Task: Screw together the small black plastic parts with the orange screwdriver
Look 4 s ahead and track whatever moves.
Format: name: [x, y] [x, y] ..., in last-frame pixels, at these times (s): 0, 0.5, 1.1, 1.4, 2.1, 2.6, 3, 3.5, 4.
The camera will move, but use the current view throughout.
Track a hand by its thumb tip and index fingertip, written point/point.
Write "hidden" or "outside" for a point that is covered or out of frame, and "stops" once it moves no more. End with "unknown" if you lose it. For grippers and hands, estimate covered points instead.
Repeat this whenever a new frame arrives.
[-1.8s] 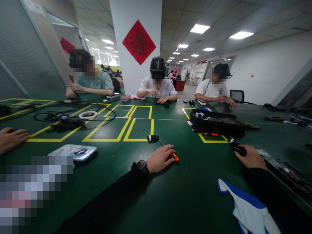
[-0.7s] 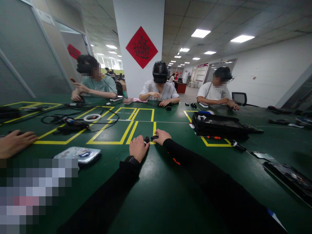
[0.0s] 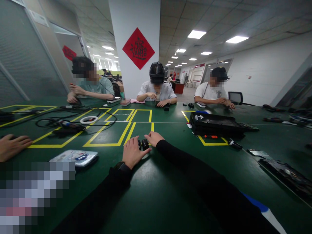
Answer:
orange and black screwdriver: [170, 157] [170, 157] [170, 157] [170, 157] [168, 154] [174, 150] stops
small black plastic part with white band: [235, 144] [235, 144] [203, 141] [174, 142] [152, 150] [154, 147] [156, 147] stops
left hand: [150, 149]/[140, 137] [151, 149]/[151, 141] [147, 147]/[148, 139] [151, 149]/[152, 141] [155, 146]/[159, 145] [156, 142]/[158, 141] stops
right hand: [145, 136]/[149, 137] [214, 136]/[214, 134] [203, 143]/[201, 139] [176, 146]/[172, 140] [167, 155]/[166, 148] [174, 152]/[172, 153] [174, 154]/[171, 154] [174, 152]/[172, 152] [175, 150]/[172, 154]

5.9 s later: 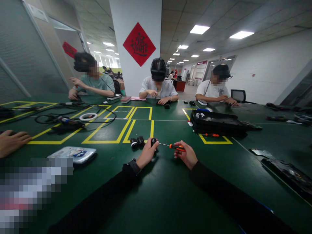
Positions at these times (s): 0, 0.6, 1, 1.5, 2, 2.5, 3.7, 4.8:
left hand: [158, 142]/[158, 142] [157, 142]/[158, 140] [156, 141]/[156, 139] [156, 147]/[158, 139] [156, 146]/[158, 139] [156, 146]/[158, 139] [157, 143]/[158, 139] [157, 150]/[157, 139]
right hand: [181, 142]/[176, 145] [180, 144]/[176, 145] [171, 154]/[170, 149] [172, 154]/[171, 149] [173, 153]/[171, 149] [172, 153]/[171, 150] [174, 150]/[173, 148] [174, 150]/[171, 152]

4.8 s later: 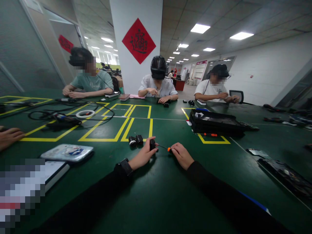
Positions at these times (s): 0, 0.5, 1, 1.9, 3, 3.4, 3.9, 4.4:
right hand: [173, 149]/[170, 151] [171, 151]/[169, 150] [171, 152]/[170, 149] [173, 149]/[170, 149] [171, 153]/[170, 150] [172, 149]/[170, 152] [170, 155]/[170, 150] [171, 154]/[170, 151]

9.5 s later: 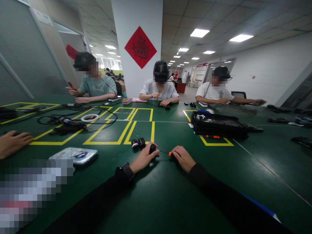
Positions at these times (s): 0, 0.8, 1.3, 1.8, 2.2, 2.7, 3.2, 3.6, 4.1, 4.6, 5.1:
right hand: [174, 152]/[172, 155] [174, 151]/[171, 155] [174, 153]/[172, 155] [173, 153]/[172, 157] [173, 153]/[172, 157] [173, 153]/[172, 157] [172, 158]/[173, 154] [173, 155]/[172, 156] [161, 163]/[158, 156] [78, 183]/[56, 173] [74, 178]/[57, 172]

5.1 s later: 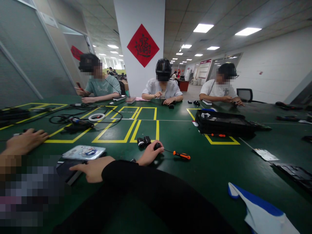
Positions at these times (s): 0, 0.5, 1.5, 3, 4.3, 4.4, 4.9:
right hand: [86, 174]/[71, 168] [141, 165]/[134, 158] [180, 151]/[177, 152] [179, 154]/[177, 152] [180, 152]/[178, 153] [179, 152]/[178, 152] [180, 151]/[177, 151]

